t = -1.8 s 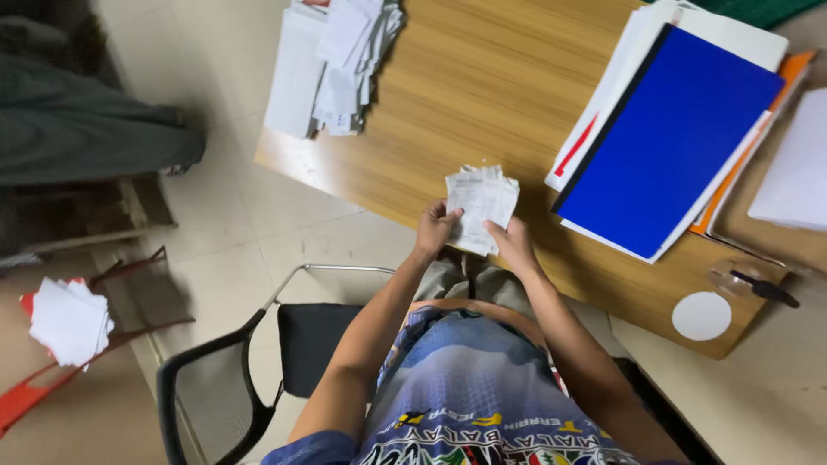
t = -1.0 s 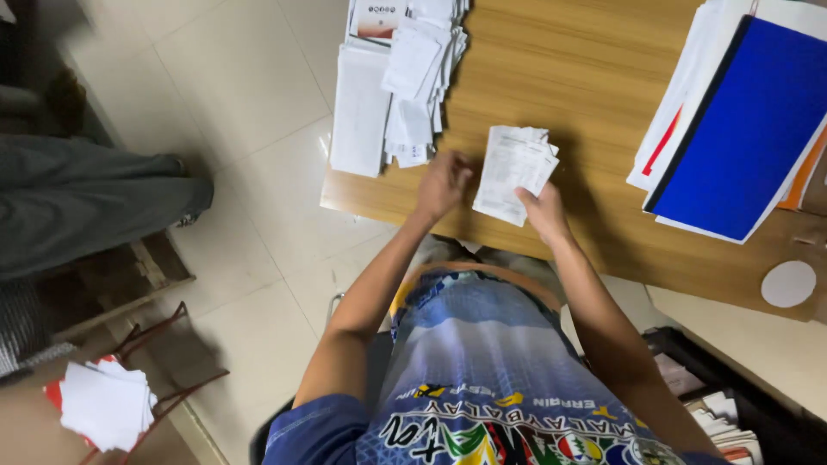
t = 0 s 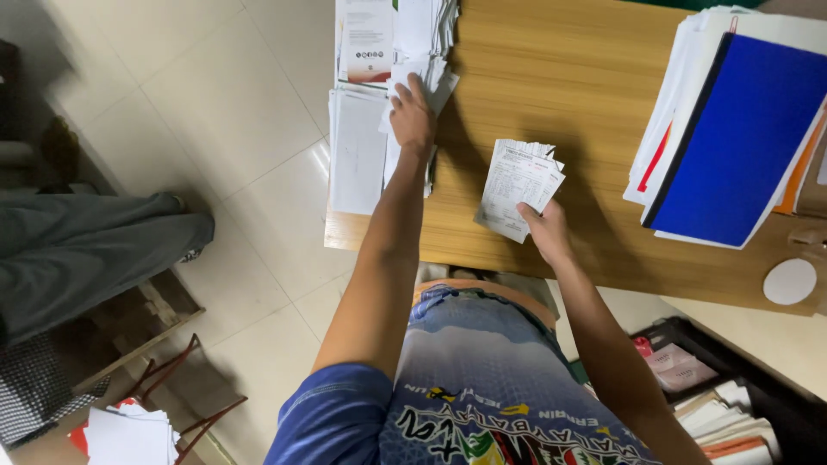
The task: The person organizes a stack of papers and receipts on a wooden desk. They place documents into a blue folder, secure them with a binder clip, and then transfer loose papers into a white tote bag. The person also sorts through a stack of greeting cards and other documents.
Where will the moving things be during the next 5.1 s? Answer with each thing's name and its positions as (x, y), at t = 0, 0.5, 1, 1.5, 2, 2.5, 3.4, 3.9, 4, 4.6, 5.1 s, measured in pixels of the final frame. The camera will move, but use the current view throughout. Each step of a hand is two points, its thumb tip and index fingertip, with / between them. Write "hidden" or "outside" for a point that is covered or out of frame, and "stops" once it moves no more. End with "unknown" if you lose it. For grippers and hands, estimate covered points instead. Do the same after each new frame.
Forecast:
stack of printed receipts: (521, 189) (518, 189) (524, 188) (532, 195) (522, 198) (538, 219) (721, 245) (785, 253) (797, 250) outside outside
blue folder: (735, 139) (735, 139) (735, 139) (735, 139) (735, 139) (735, 139) (735, 139) (735, 139) (735, 139) (782, 161) (756, 153)
bunch of small white cards: (419, 83) (414, 82) (433, 63) (442, 92) (451, 101) stops
left hand: (419, 100)/(407, 70) (418, 112)/(391, 85) (420, 112)/(407, 73) (445, 136)/(428, 94) (390, 92)/(377, 66) (533, 228)/(517, 213) (634, 232)/(652, 206) (632, 229)/(652, 210) (635, 228)/(653, 213) (641, 234)/(648, 230) (635, 236)/(652, 225)
right hand: (520, 206)/(521, 193) (520, 205)/(519, 193) (525, 206)/(524, 192) (531, 212)/(530, 199) (526, 211)/(523, 201) (541, 241)/(542, 227) (708, 266)/(704, 262) (764, 273)/(766, 260) (773, 273)/(774, 262) (802, 264)/(807, 252) (803, 277)/(807, 266)

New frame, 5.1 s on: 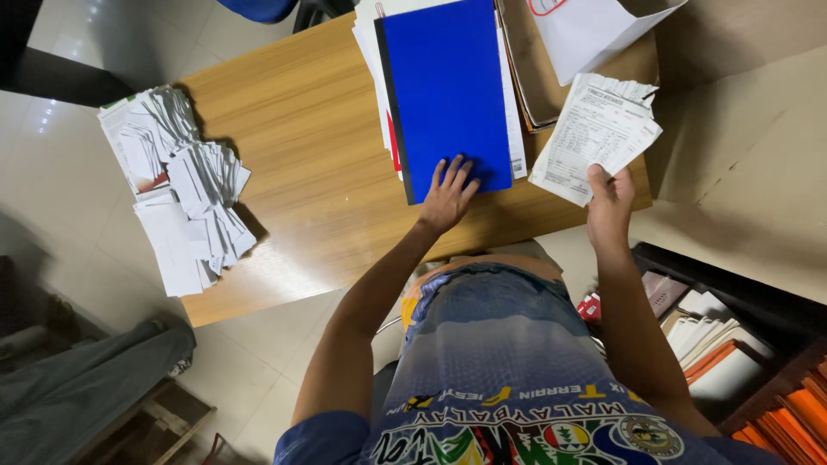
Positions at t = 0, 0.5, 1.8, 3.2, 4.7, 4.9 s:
stack of printed receipts: (596, 137) (589, 142) (466, 163) (475, 201) stops
blue folder: (443, 99) (449, 96) (393, 135) (310, 187) (247, 167) (247, 167)
white printed form sheets: (512, 110) (512, 110) hidden (445, 129) (348, 187) (345, 181)
red paper clip: (380, 10) (380, 10) (380, 10) (269, 116) (215, 95) (215, 95)
left hand: (467, 196)/(475, 180) (479, 187)/(488, 172) (351, 245)/(340, 233) (308, 271)/(301, 265) (338, 205)/(330, 197) (331, 185)/(320, 177)
right hand: (593, 168)/(595, 156) (586, 173)/(587, 159) (493, 176)/(493, 169) (508, 172)/(508, 154) (413, 171)/(413, 164) (415, 158)/(415, 143)

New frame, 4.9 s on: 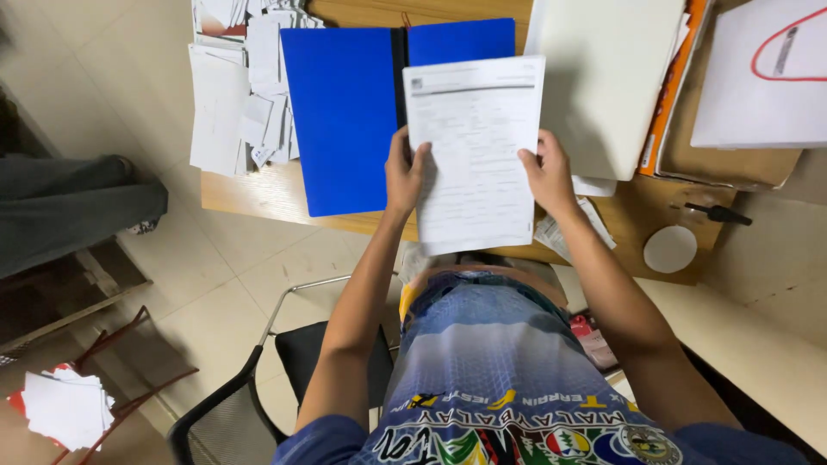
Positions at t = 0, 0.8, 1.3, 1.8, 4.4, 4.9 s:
white printed form sheets: (474, 154) (484, 118) (492, 123) (474, 120) (444, 89) (444, 89)
left hand: (427, 142)/(415, 128) (433, 158)/(441, 138) (455, 200)/(480, 173) (459, 212)/(465, 180) (437, 129)/(441, 94) (438, 103)/(440, 71)
right hand: (520, 151)/(525, 136) (523, 109)/(533, 87) (481, 169)/(505, 134) (483, 192)/(484, 161) (401, 2)/(388, 2) (413, 10)/(406, 11)

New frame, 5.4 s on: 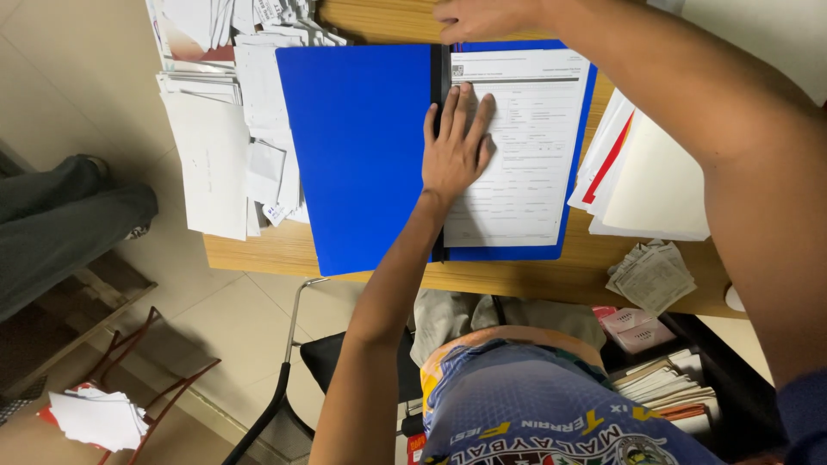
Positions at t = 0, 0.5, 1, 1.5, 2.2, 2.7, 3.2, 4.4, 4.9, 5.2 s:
white printed form sheets: (512, 147) (512, 147) (512, 147) (512, 147) (512, 147) (519, 142) (522, 137) stops
red paper clip: (459, 46) (461, 43) (464, 40) (467, 37) hidden hidden hidden (477, 32) (473, 42) (473, 52)
left hand: (486, 139)/(488, 97) (481, 139)/(490, 95) (481, 136)/(486, 93) (481, 126)/(492, 81) (467, 87)/(439, 33) (460, 66)/(437, 31) (458, 59)/(439, 24) (472, 74)/(450, 30) (464, 58)/(454, 33) (457, 66)/(453, 32)
right hand: (470, 26)/(453, 27) (472, 53)/(457, 51) (465, 59)/(454, 50) (466, 17)/(461, 12) (478, 43)/(478, 42) (467, 42)/(471, 36) unknown

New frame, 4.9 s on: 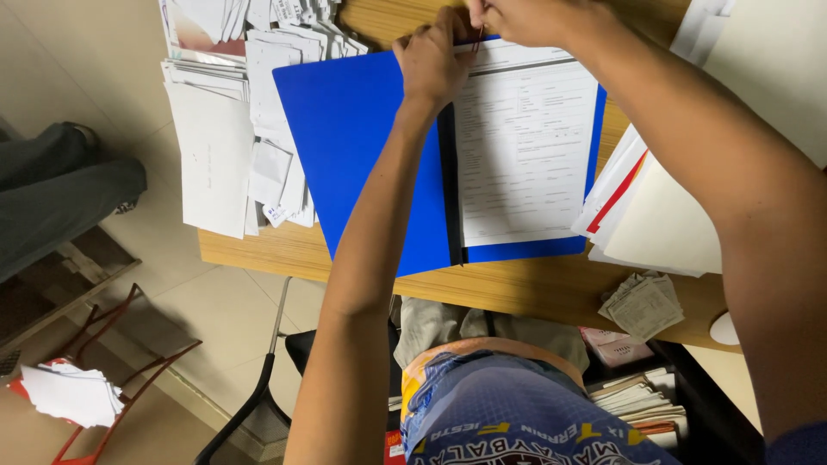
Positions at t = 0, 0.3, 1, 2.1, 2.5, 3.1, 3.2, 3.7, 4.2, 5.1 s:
stack of printed receipts: (642, 306) (642, 306) (642, 306) (619, 274) (613, 279) (633, 321) (607, 303) (575, 276) (502, 213) (485, 107)
blue folder: (446, 155) (451, 158) (452, 158) (495, 219) (495, 219) (495, 219) (495, 219) (446, 191) (436, 165) (436, 128)
white printed form sheets: (525, 142) (529, 142) (527, 142) (539, 186) (539, 186) (539, 186) (539, 186) (498, 156) (508, 123) (508, 123)
red paper clip: (478, 43) (478, 54) (463, 54) stops
left hand: (469, 59)/(460, 32) (460, 66)/(459, 31) (457, 67)/(460, 26) (596, 271)/(582, 254) (591, 273)/(584, 259) (594, 302)/(600, 283) (575, 286)/(578, 272) (504, 231)/(506, 202) (454, 224)/(462, 190) (498, 160)/(491, 103)
right hand: (482, 16)/(480, 22) (477, 30)/(480, 27) (509, 73)/(501, 49) (604, 279)/(642, 261) (600, 281)/(623, 268) (611, 304)/(622, 289) (592, 287)/(600, 277) (571, 276)/(582, 256) (509, 207)/(518, 183) (495, 115)/(496, 76)

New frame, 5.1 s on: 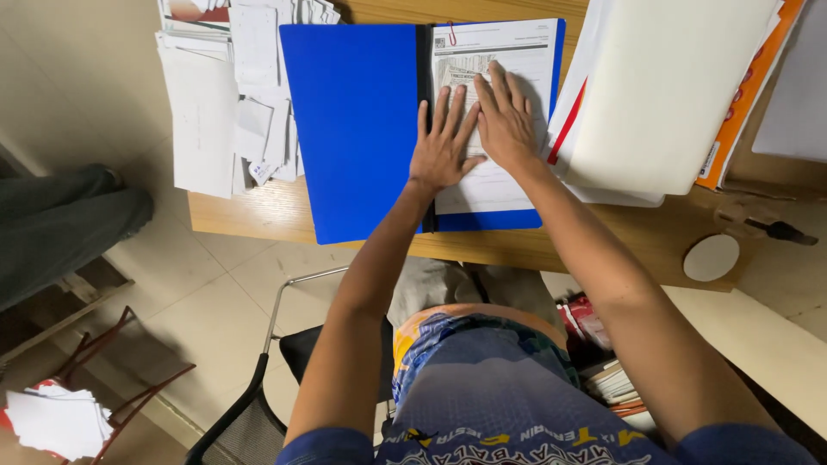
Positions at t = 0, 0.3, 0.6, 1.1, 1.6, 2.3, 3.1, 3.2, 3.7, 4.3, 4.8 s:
stack of printed receipts: (468, 103) (465, 103) (466, 107) (463, 93) (462, 78) (461, 87) hidden hidden hidden hidden hidden
blue folder: (424, 129) (424, 129) (424, 129) (424, 129) (424, 129) (424, 129) (439, 163) (430, 166) (432, 152) (429, 77) (418, 78)
left hand: (487, 157)/(475, 103) (489, 160)/(477, 99) (491, 168)/(492, 104) (491, 148)/(489, 84) (492, 132)/(481, 63) (426, 126)/(401, 88) (429, 268)/(418, 245) (481, 264)/(470, 235) (411, 244)/(408, 202) (432, 179)/(409, 132) (424, 178)/(404, 134)
right hand: (480, 115)/(477, 78) (488, 99)/(476, 71) (469, 40)/(448, 6) (455, 38)/(449, 24) (461, 49)/(462, 43) (475, 96)/(462, 70) (513, 248)/(515, 235) (514, 247)/(517, 232) (447, 246)/(448, 208) (456, 141)/(454, 102) (493, 158)/(486, 133)

